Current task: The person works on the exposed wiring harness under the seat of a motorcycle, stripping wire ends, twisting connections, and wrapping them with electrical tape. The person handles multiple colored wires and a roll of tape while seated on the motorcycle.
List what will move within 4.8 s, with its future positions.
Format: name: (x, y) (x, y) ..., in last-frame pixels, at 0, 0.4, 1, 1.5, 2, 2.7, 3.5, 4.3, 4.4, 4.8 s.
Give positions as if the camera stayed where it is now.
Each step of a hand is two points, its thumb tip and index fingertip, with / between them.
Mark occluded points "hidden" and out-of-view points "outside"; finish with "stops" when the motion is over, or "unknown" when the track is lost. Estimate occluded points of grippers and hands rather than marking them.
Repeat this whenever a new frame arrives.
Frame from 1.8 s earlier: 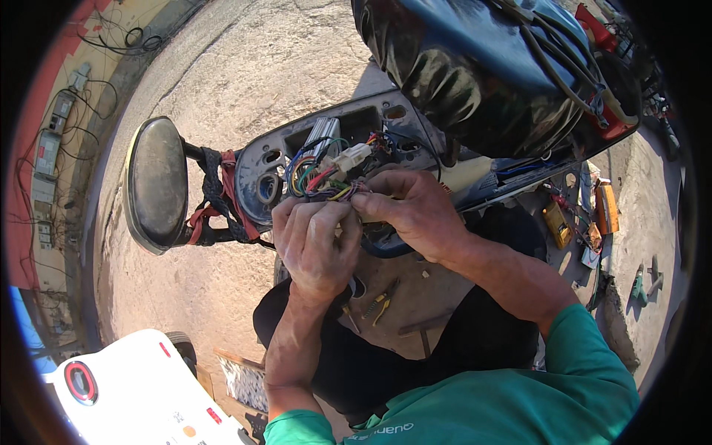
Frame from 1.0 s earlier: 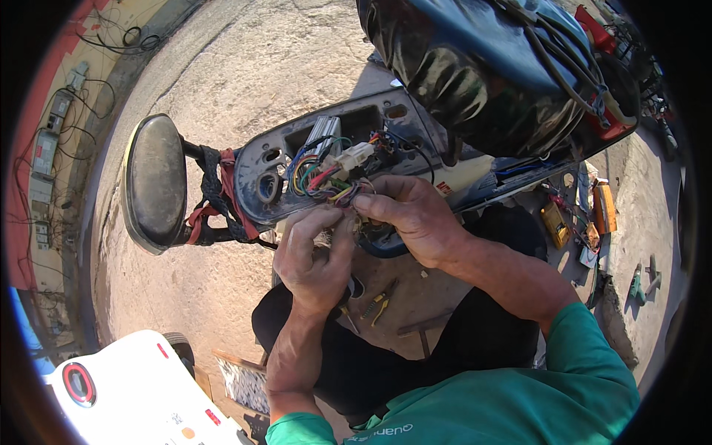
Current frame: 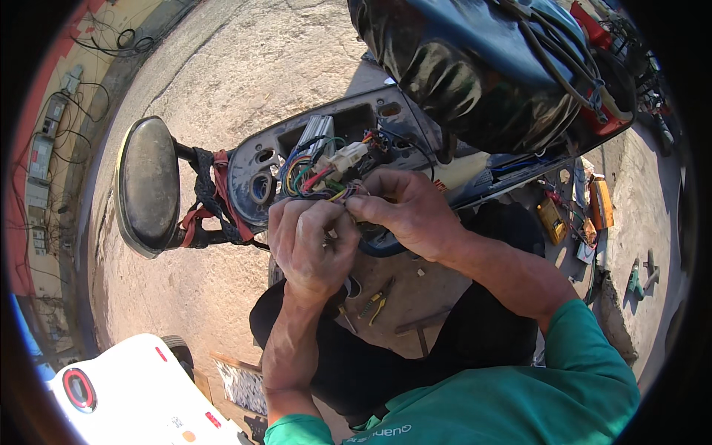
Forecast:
left hand: (334, 209)/(336, 208) (338, 207)/(340, 210) (341, 216)/(336, 207) (334, 215)/(328, 200) (335, 214)/(331, 205) (341, 231)/(334, 226) (325, 235)/(318, 219) (343, 214)/(340, 202) (343, 213)/(340, 202) (337, 210)/(338, 205)

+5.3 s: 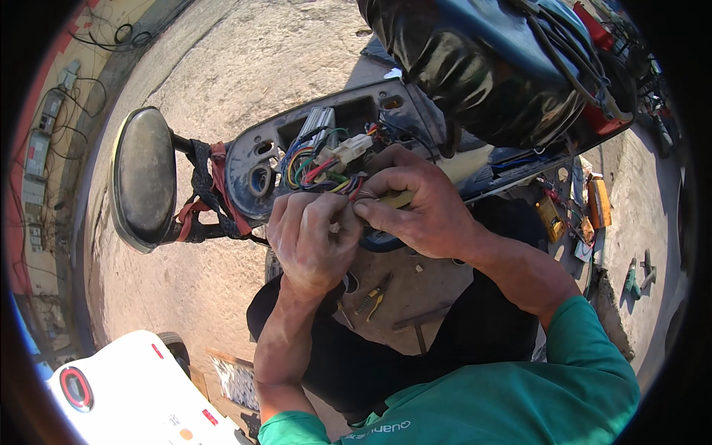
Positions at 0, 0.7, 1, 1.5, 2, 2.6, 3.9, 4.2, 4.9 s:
left hand: (336, 202)/(340, 200) (348, 206)/(346, 193) (344, 204)/(337, 189) (342, 194)/(337, 191) (336, 219)/(330, 211) (335, 207)/(342, 185) (343, 222)/(346, 210) (352, 238)/(352, 206) (344, 209)/(346, 197)
right hand: (361, 212)/(367, 200) (364, 192)/(356, 192) (361, 190)/(353, 187) (355, 203)/(357, 192) (356, 203)/(352, 200) (356, 211)/(356, 199) (357, 214)/(347, 208) (361, 215)/(357, 204) (363, 210)/(371, 196)

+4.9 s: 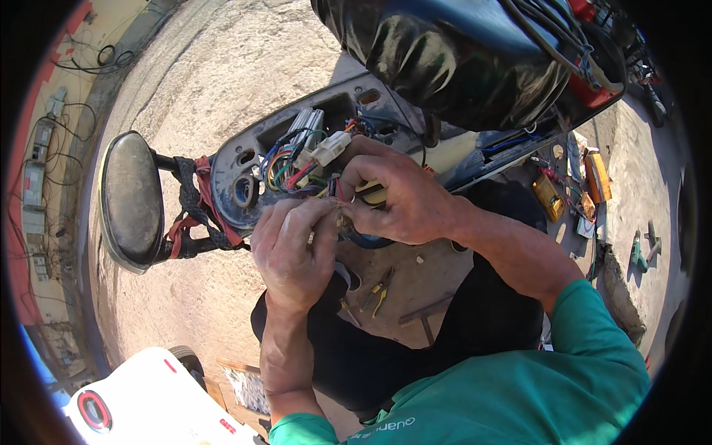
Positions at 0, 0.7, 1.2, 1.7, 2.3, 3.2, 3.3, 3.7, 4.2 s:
right hand: (346, 211)/(352, 196) (344, 217)/(346, 202) (343, 208)/(340, 200) (339, 200)/(332, 195) (339, 201)/(332, 201) (337, 209)/(330, 204) (338, 207)/(332, 199) (334, 210)/(342, 199) (345, 206)/(349, 190)

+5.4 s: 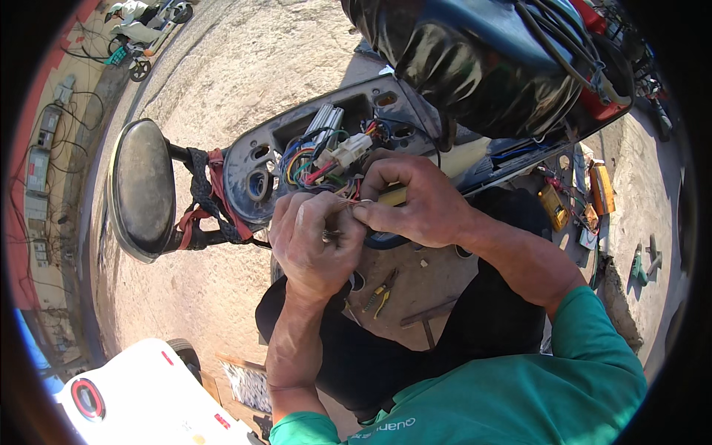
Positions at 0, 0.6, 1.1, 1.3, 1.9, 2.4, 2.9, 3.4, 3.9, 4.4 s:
bundle of colored wires: (350, 187) (349, 183) (347, 180) (344, 180) (346, 185) (343, 187) (336, 190) (341, 183) stops
left hand: (335, 207)/(335, 201) (343, 205)/(346, 196) (339, 208)/(334, 191) (338, 206)/(334, 187) (335, 209)/(333, 197) (336, 207)/(332, 202) (335, 214)/(323, 207) (344, 211)/(342, 198) (337, 205)/(331, 186) (335, 203)/(331, 192)
right hand: (361, 216)/(370, 205) (360, 204)/(357, 198) (354, 203)/(351, 197) (351, 204)/(351, 196) (352, 212)/(356, 199) (352, 214)/(352, 199) (350, 213)/(348, 204) (354, 193)/(348, 197) (351, 197)/(349, 195) (354, 205)/(351, 200)

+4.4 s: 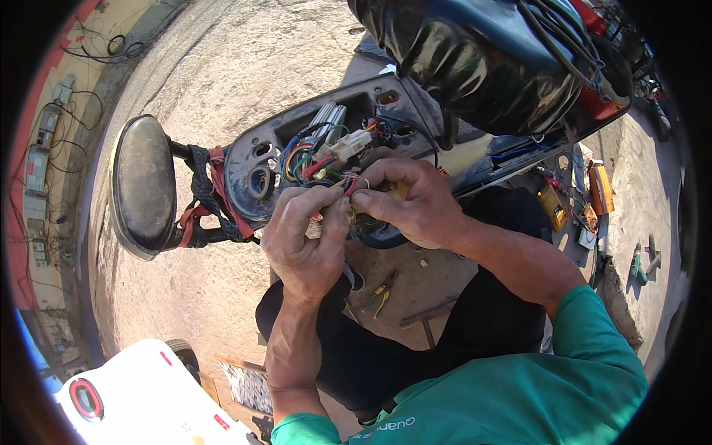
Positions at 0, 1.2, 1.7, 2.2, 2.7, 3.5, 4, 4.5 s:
right hand: (356, 203)/(353, 198) (351, 203)/(349, 199) (355, 203)/(350, 199) (353, 204)/(352, 201) (352, 215)/(356, 199) (368, 194)/(366, 188) (371, 201)/(367, 196) (359, 195)/(355, 193)

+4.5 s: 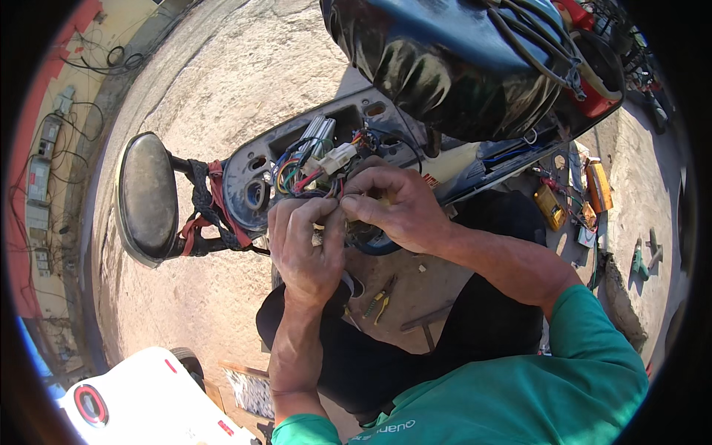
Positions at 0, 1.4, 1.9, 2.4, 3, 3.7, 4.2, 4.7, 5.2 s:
roll of black electrical tape: (256, 195) (257, 200) (259, 208) (339, 290) (384, 311) (400, 316) (399, 302) (402, 301) (396, 302)
left hand: (337, 214)/(329, 204) (269, 209)/(256, 200) (267, 224)/(257, 210) (345, 295)/(334, 277) (386, 311)/(385, 305) (395, 316)/(390, 303) (402, 299)/(400, 288) (407, 305)/(406, 297) (394, 309)/(391, 298)
right hand: (348, 204)/(345, 202) (335, 212)/(343, 201) (362, 219)/(364, 210) (402, 298)/(406, 274) (421, 298)/(423, 290) (425, 313)/(434, 279) (424, 298)/(425, 283) (431, 291)/(438, 289) (427, 283)/(436, 275)

